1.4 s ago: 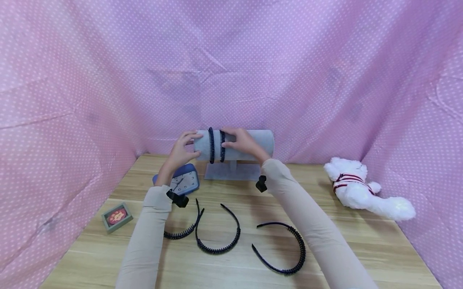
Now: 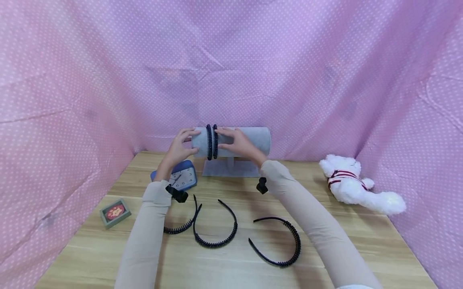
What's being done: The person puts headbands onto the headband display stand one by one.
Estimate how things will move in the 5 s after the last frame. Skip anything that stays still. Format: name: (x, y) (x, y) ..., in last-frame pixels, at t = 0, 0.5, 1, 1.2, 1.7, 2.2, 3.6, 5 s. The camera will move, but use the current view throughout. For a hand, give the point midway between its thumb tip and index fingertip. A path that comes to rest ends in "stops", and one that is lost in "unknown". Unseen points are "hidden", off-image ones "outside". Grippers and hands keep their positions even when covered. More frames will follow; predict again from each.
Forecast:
black toothed headband: (278, 242) (278, 242) (278, 242) (278, 242) (272, 230) (270, 226) (262, 214) (260, 185)
right hand: (214, 138) (230, 168) (258, 214) (261, 222) (258, 211) (272, 214) (279, 218) (272, 183)

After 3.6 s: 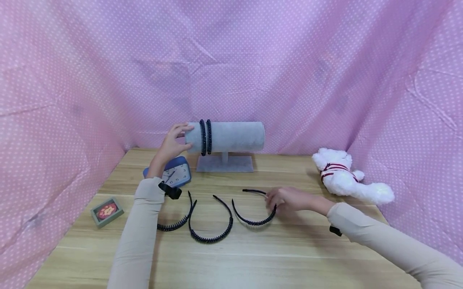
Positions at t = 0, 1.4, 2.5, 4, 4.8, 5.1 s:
black toothed headband: (257, 209) (254, 180) (273, 165) (279, 152) (277, 141) (272, 139)
right hand: (274, 212) (267, 178) (282, 159) (289, 146) (283, 136) (276, 134)

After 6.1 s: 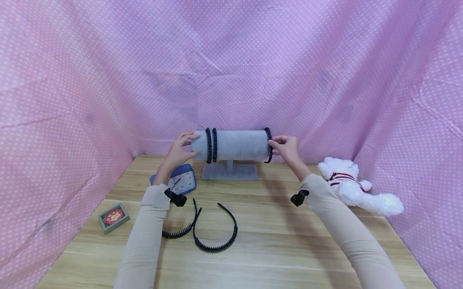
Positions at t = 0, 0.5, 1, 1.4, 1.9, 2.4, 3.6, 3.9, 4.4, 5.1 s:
black toothed headband: (270, 145) (269, 145) (269, 145) (267, 146) (263, 145) (258, 145) (248, 146) (246, 146) (241, 145) (237, 145)
right hand: (269, 141) (269, 138) (269, 135) (266, 136) (261, 136) (256, 137) (245, 139) unknown

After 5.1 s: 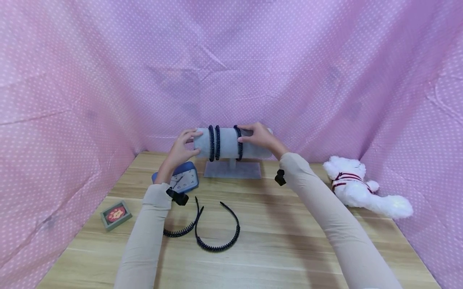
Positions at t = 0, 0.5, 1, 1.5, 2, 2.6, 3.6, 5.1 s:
black toothed headband: (240, 143) (233, 143) (230, 144) (226, 143) stops
right hand: (236, 132) (232, 129) (227, 132) (223, 136) (221, 139) (221, 139) (228, 164) (234, 235)

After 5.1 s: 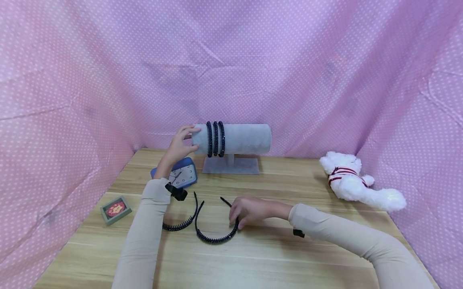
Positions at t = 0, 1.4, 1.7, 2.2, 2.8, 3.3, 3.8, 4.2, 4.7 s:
black toothed headband: (217, 224) (236, 212) (240, 205) (246, 196) (260, 183) (278, 175) (287, 170) (289, 161) (286, 149)
right hand: (232, 230) (251, 219) (254, 212) (259, 198) (273, 180) (289, 168) (298, 160) (301, 153) (299, 144)

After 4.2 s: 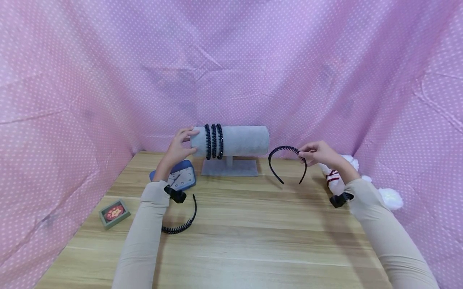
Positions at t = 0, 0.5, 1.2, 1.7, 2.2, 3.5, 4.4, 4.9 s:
black toothed headband: (287, 162) (284, 151) (278, 144) (274, 142) (270, 141) (267, 141) stops
right hand: (298, 154) (297, 145) (285, 141) (277, 138) (271, 136) (268, 144) (269, 129) (265, 129)

